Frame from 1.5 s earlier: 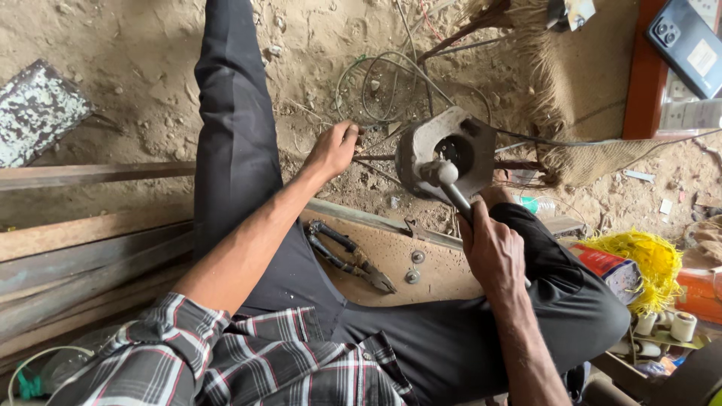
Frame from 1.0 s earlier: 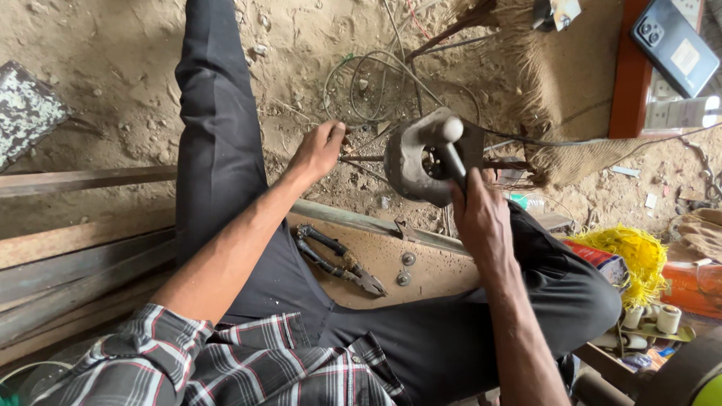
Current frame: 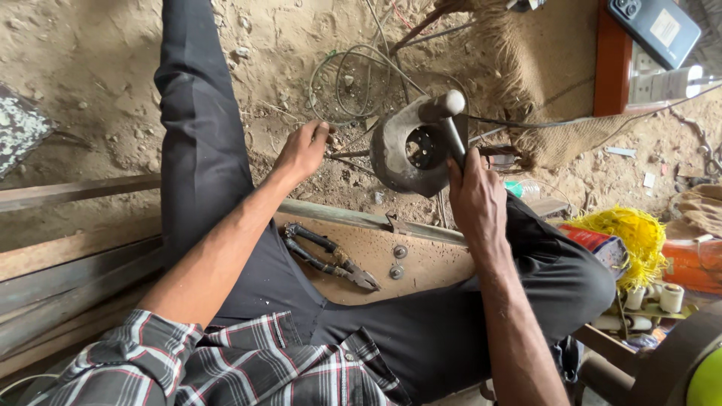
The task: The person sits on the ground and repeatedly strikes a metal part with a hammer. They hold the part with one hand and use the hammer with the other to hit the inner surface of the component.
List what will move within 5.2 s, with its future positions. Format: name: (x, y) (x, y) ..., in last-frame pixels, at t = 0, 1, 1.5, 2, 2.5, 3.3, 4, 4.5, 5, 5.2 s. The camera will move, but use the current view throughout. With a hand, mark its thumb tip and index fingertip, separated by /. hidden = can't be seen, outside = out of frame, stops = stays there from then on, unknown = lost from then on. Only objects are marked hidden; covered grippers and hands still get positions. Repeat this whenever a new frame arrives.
ball-peen hammer: (449, 127) (450, 134) (461, 113) (436, 130) (460, 124) (435, 143) (441, 134) (446, 125) (421, 164) (419, 144)
right hand: (448, 163)/(463, 165) (450, 170)/(464, 169) (461, 151)/(478, 145) (442, 162)/(457, 167) (455, 161)/(468, 157) (439, 174)/(448, 153) (446, 172)/(455, 128) (447, 163)/(455, 122) (432, 195)/(428, 157) (431, 183)/(429, 143)

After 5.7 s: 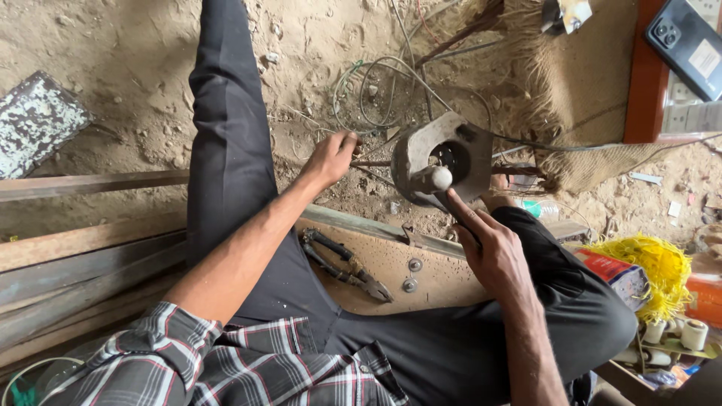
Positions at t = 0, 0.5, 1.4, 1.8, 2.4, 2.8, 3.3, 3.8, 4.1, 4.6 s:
ball-peen hammer: (442, 193) (458, 190) (449, 180) (456, 164) (472, 136) (453, 184) (453, 152) (451, 146) (455, 161) (436, 161)
right hand: (455, 227)/(451, 187) (468, 222)/(464, 184) (462, 213)/(459, 176) (464, 197)/(465, 159) (476, 176)/(484, 134) (466, 217)/(463, 178) (463, 185)/(465, 146) (461, 182)/(462, 143) (463, 192)/(464, 153) (451, 196)/(446, 156)

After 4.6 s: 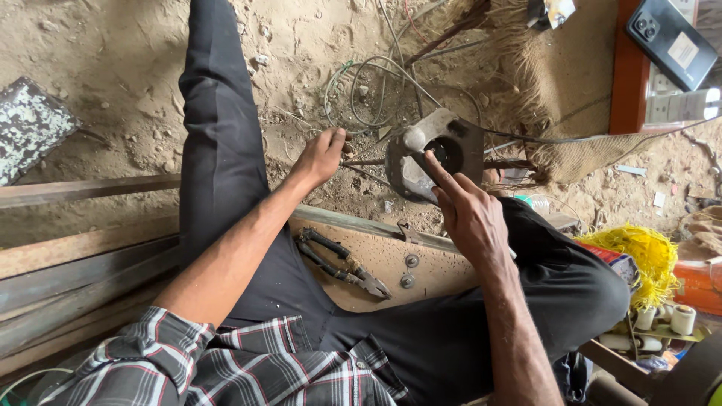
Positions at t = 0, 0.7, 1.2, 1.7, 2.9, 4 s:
ball-peen hammer: (421, 157) (436, 173) (436, 184) (454, 135) (450, 142) (449, 141)
left hand: (339, 130)/(345, 148) (338, 131)/(346, 145) (336, 132)/(344, 148) (336, 131)/(343, 150) (343, 145)/(342, 148) (345, 152)/(343, 154)
right hand: (436, 190)/(430, 152) (451, 204)/(446, 166) (451, 213)/(444, 175) (459, 172)/(463, 132) (456, 176)/(461, 133) (453, 179)/(460, 136)

